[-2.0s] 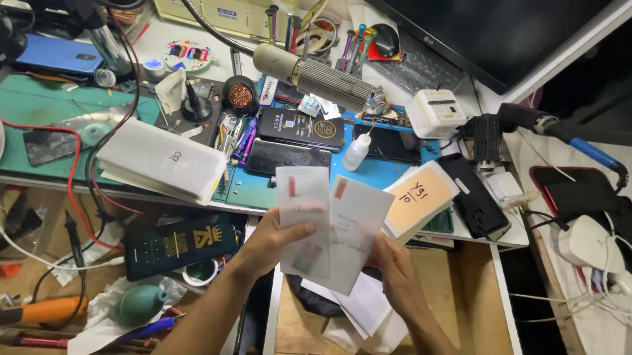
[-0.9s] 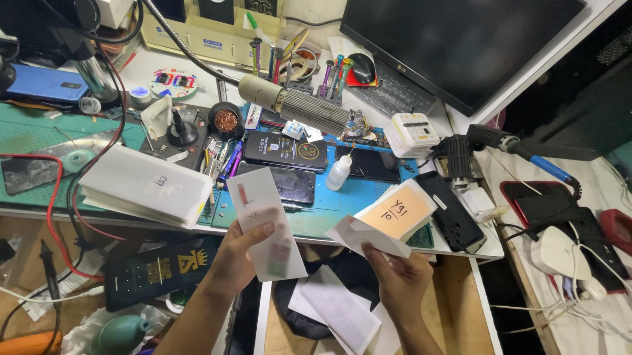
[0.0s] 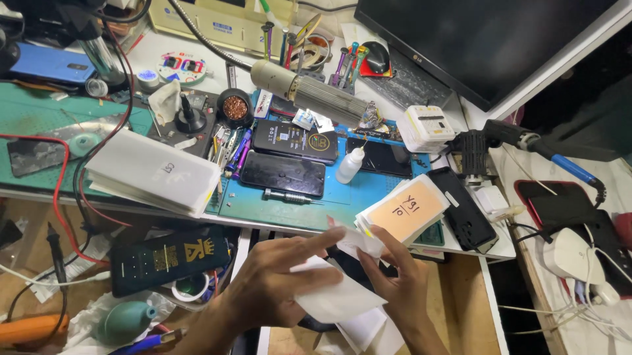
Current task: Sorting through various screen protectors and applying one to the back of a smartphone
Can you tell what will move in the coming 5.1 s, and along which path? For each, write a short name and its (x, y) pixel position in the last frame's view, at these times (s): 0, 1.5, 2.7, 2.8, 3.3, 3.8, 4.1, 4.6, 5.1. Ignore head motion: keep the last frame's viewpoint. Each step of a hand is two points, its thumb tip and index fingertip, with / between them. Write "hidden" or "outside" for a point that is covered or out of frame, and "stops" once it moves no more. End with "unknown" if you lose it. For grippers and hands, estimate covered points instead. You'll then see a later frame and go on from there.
screen protector packet with red and green marks: (334, 294) (289, 178) (297, 176) stops
white sleeve with handwriting: (355, 242) (331, 284) (343, 276) (344, 275) (335, 280) (328, 297) (326, 302) (332, 302) (337, 295)
clear screen protector with red tab: hidden hidden hidden hidden hidden (306, 205) (253, 192) (158, 272) (162, 262)
left hand: (317, 274)/(334, 278) (291, 179)/(278, 147) (331, 264)/(332, 263) (336, 278)/(327, 277) (329, 258)/(322, 259) (319, 236)/(329, 225) (276, 216)/(283, 196) (154, 289)/(172, 266) (186, 281)/(185, 254)
right hand: (360, 256)/(375, 230) (341, 273)/(340, 255) (338, 283)/(349, 259) (340, 282)/(351, 260) (333, 287)/(342, 259) (331, 285)/(332, 262) (327, 289)/(327, 272) (329, 288)/(327, 269) (334, 282)/(333, 264)

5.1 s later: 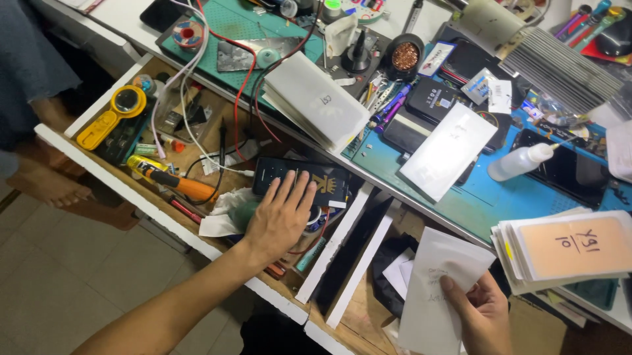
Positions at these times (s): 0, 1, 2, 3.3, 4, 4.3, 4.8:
white sleeve with handwriting: (441, 292) (444, 287) (447, 286) (427, 293) (461, 292) (450, 298) (457, 141)
clear screen protector with red tab: (294, 184) (300, 183) (301, 182) (405, 257) hidden hidden hidden
left hand: (306, 209)/(313, 185) (313, 215)/(318, 184) (311, 214)/(318, 183) (411, 269)/(405, 223) (430, 311)/(424, 315) (424, 308)/(432, 293) (436, 151)/(439, 142)
right hand: (446, 279)/(449, 261) (449, 277)/(454, 260) (449, 277)/(452, 259) (435, 278)/(429, 262) (492, 272)/(476, 263) (476, 274)/(457, 270) (429, 275)/(418, 255)

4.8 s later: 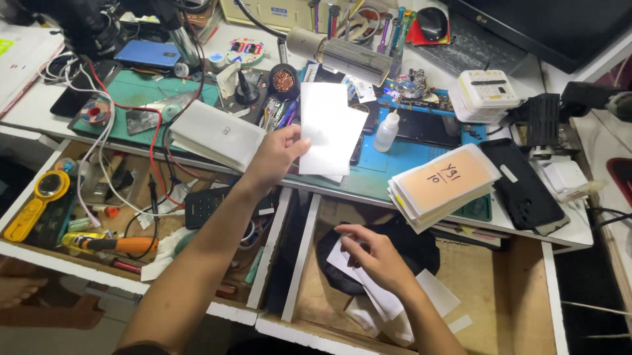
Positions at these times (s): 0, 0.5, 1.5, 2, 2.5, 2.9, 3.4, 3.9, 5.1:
screen protector packet with red and green marks: (352, 133) (352, 133) (351, 192) (229, 116) (220, 128) (220, 128) (220, 128) (220, 128) hidden
white sleeve with handwriting: (325, 129) (331, 142) (369, 218) (393, 223) (523, 236) (530, 237) (466, 221) (493, 218) (424, 228)
bunch of white screen protector packets: (367, 278) (367, 278) (367, 278) (367, 278) (367, 278) (386, 265) (371, 234) (421, 195) (227, 129)
left hand: (311, 141)/(315, 135) (329, 148)/(320, 136) (352, 230)/(345, 216) (195, 126)/(208, 79) (329, 235)/(346, 237) (352, 261)/(376, 258) (347, 248)/(363, 240) (375, 218)/(377, 155) (218, 123)/(227, 117)
right hand: (344, 241)/(335, 229) (337, 256)/(329, 245) (396, 228)/(352, 224) (384, 229)/(375, 214) (490, 232)/(500, 225) (503, 231)/(506, 224) (470, 223)/(440, 211) (435, 223)/(454, 220) (397, 232)/(397, 232)

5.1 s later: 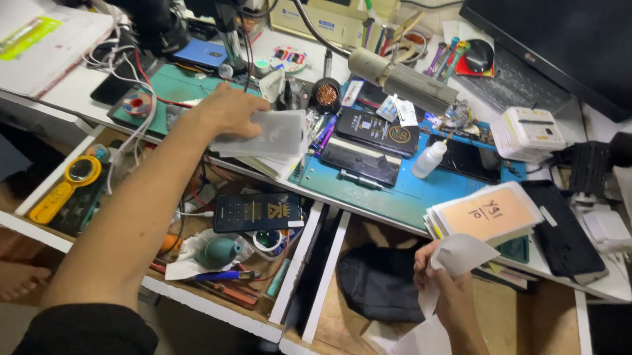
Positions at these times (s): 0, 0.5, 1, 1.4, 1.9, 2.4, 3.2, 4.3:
white sleeve with handwriting: (456, 261) (582, 257) (589, 272) (530, 257) (466, 251) (548, 255) (584, 274) (466, 239)
plain white sleeve: (420, 338) (420, 338) (425, 341) (381, 248) (398, 244) (439, 235) (545, 242) (499, 194)
clear film with white tab: hidden hidden hidden (342, 287) (393, 287) (412, 272) (389, 284) (402, 276)
left hand: (255, 128)/(263, 122) (346, 265)/(360, 262) (416, 336)/(409, 326) (356, 266)/(359, 262) (394, 275)/(374, 270) (396, 255)/(391, 259) (390, 267)/(395, 262) (395, 265)/(398, 256)
right hand: (428, 262)/(426, 262) (546, 282)/(534, 248) (536, 276)/(525, 248) (472, 256)/(453, 248) (412, 254)/(399, 252) (460, 249)/(457, 240) (537, 266)/(527, 249) (417, 276)/(421, 238)

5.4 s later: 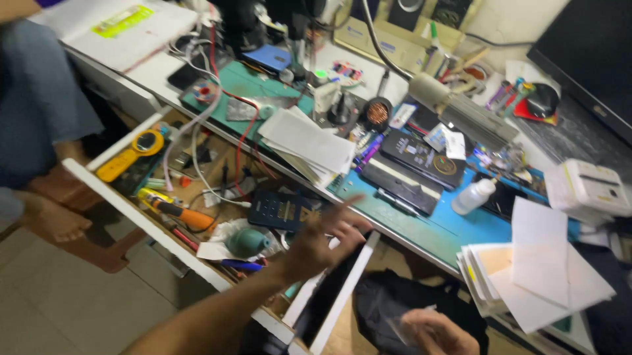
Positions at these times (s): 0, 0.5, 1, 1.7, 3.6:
clear film with white tab: (410, 328) (402, 322) (394, 316) (411, 318) hidden
left hand: (360, 239)/(362, 194) (152, 28)/outside (375, 333)/(403, 281) (401, 308)/(408, 304) unknown

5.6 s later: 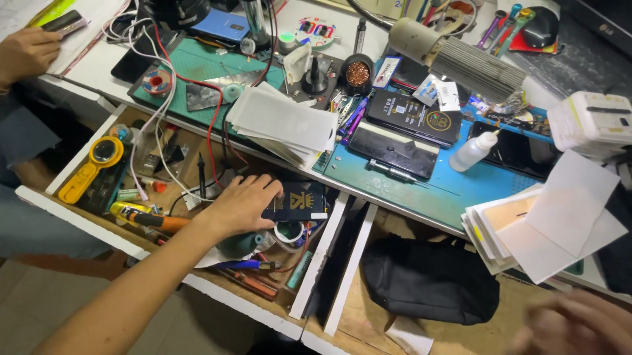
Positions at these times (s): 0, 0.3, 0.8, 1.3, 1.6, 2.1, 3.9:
black smartphone with gold-printed protector: (284, 201) (272, 200) (387, 202) (369, 201) (338, 189) (328, 187) hidden
left hand: (272, 226)/(276, 198) (251, 225)/(262, 194) (357, 235)/(376, 190) (335, 227)/(350, 186) (277, 201)/(288, 135) (252, 193)/(254, 186) (236, 171)/(240, 154)
right hand: (511, 284)/(518, 281) (395, 264)/(387, 255) (411, 236)/(393, 225) (376, 217)/(368, 195) (360, 195)/(346, 194) (347, 191)/(333, 195) unknown

